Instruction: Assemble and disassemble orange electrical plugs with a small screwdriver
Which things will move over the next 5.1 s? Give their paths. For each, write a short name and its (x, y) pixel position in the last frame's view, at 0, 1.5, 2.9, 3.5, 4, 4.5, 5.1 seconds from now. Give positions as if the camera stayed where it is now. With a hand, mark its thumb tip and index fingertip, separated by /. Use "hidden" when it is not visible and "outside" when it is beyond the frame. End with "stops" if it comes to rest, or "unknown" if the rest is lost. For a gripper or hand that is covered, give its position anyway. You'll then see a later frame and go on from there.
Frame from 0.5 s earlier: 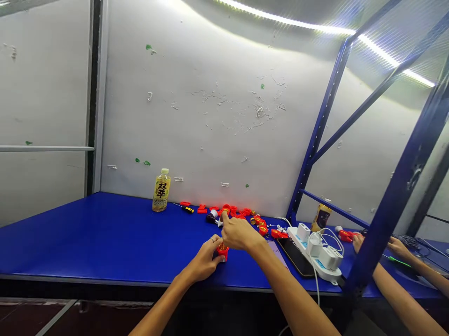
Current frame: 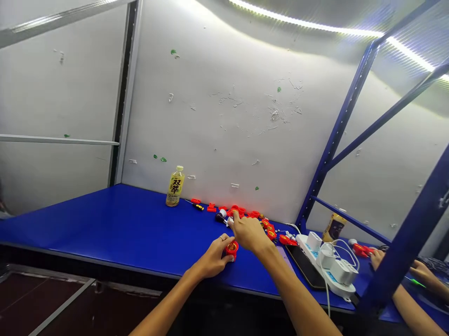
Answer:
small screwdriver with red handle: hidden (240, 233) (241, 234) (241, 239) (242, 241) (242, 245) (244, 248)
left hand: (233, 256)/(238, 250) (225, 252)/(235, 239) stops
right hand: (234, 226)/(232, 219) (237, 230)/(240, 233) (237, 234)/(240, 237) (236, 237)/(239, 242) (239, 239)/(241, 244) (240, 242)/(240, 250) (242, 246)/(244, 253)

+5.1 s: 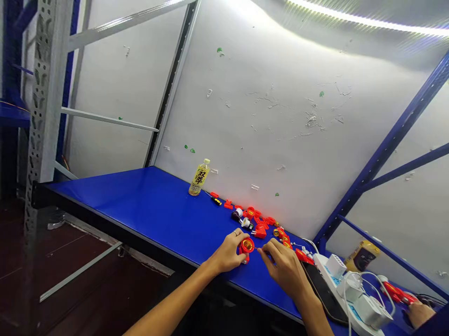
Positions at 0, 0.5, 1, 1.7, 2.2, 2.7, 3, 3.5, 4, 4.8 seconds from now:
round orange lamp socket with brass insert: (248, 245) (247, 245) (248, 245) (248, 245) (248, 244) (250, 246) (250, 246) (245, 239) (244, 231) (236, 231)
small screwdriver with red handle: (264, 251) (263, 251) (264, 252) (264, 253) (262, 247) (263, 247) (266, 244) (279, 249) (256, 241) (269, 249)
left hand: (245, 254)/(252, 239) (245, 255)/(253, 239) (246, 254)/(253, 239) (246, 255)/(253, 239) (248, 255)/(254, 239) (249, 254)/(254, 252) (250, 254)/(255, 250) (248, 243)/(250, 241) (246, 233)/(245, 234) (238, 235)/(239, 227)
right hand: (263, 248)/(263, 256) (262, 250)/(264, 258) (264, 250)/(266, 259) (263, 251)/(266, 260) (260, 244)/(260, 251) (262, 243)/(263, 250) (267, 242)/(270, 251) (282, 249)/(286, 255) (253, 242)/(248, 238) (272, 247)/(269, 249)

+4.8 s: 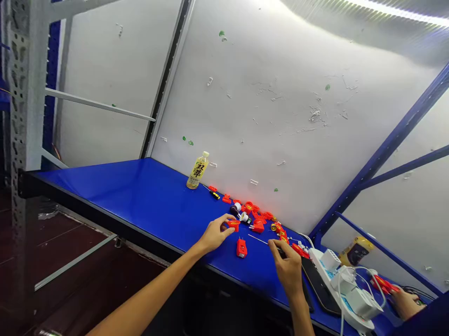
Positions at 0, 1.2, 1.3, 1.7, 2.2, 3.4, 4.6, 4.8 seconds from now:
round orange lamp socket with brass insert: (234, 225) (227, 230) stops
orange two-prong plug body: (241, 248) (241, 249) (242, 248) (242, 249) (241, 248) (241, 236) (245, 246) (245, 244)
small screwdriver with red handle: (267, 244) hidden hidden hidden (260, 254) (263, 252) (260, 259) (262, 257)
left hand: (236, 229)/(237, 222) (222, 235)/(230, 218) (222, 235)/(230, 218) (219, 237)/(231, 217) (220, 231)/(230, 217) (245, 234)/(244, 230) (255, 239)/(240, 251) (255, 242)/(248, 247)
right hand: (270, 242)/(267, 243) (246, 245)/(241, 248) (246, 246)/(240, 247) (245, 246)/(241, 249) (263, 248)/(258, 249) (264, 253)/(260, 257) (264, 261)/(258, 261) (264, 259)/(258, 262)

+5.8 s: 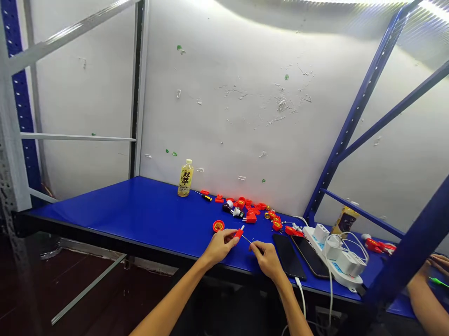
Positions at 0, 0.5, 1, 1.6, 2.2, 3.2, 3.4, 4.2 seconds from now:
left hand: (240, 237)/(242, 233) (240, 237)/(243, 241) (237, 230)/(231, 245) (241, 239)/(247, 232) (239, 234)/(234, 251) (241, 240)/(245, 242) (239, 235)/(233, 253) (240, 239)/(246, 235)
right hand: (251, 244)/(249, 254) (251, 244)/(252, 257) (253, 248)/(247, 244) (253, 245)/(253, 259) (253, 249)/(249, 250) (252, 246)/(253, 261) (251, 250)/(250, 257) (253, 247)/(253, 261)

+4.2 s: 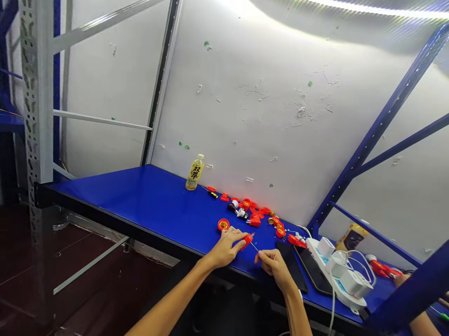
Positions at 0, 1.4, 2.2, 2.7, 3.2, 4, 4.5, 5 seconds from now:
orange two-prong plug body: (246, 241) (239, 238) stops
small screwdriver with red handle: (260, 253) (261, 243) (261, 244) (261, 244) (262, 243) (260, 243) (260, 244) (259, 247)
left hand: (246, 241)/(252, 238) (241, 232)/(236, 244) (240, 231)/(238, 243) (239, 230)/(234, 243) (240, 230)/(235, 243) (240, 229)/(235, 243) (241, 231)/(241, 241) (241, 231)/(239, 241)
right hand: (258, 251)/(256, 265) (272, 238)/(280, 226) (271, 239)/(268, 234) (270, 238)/(270, 234) (268, 240)/(272, 234) (267, 239)/(269, 235) (268, 239)/(267, 238) (268, 240)/(264, 244)

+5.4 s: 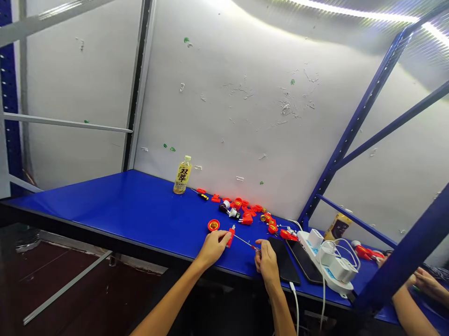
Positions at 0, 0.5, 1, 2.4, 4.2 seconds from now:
right hand: (260, 240)/(256, 243) (258, 240)/(254, 238) (261, 240)/(256, 235) (264, 247)/(265, 232) (262, 243)/(264, 235)

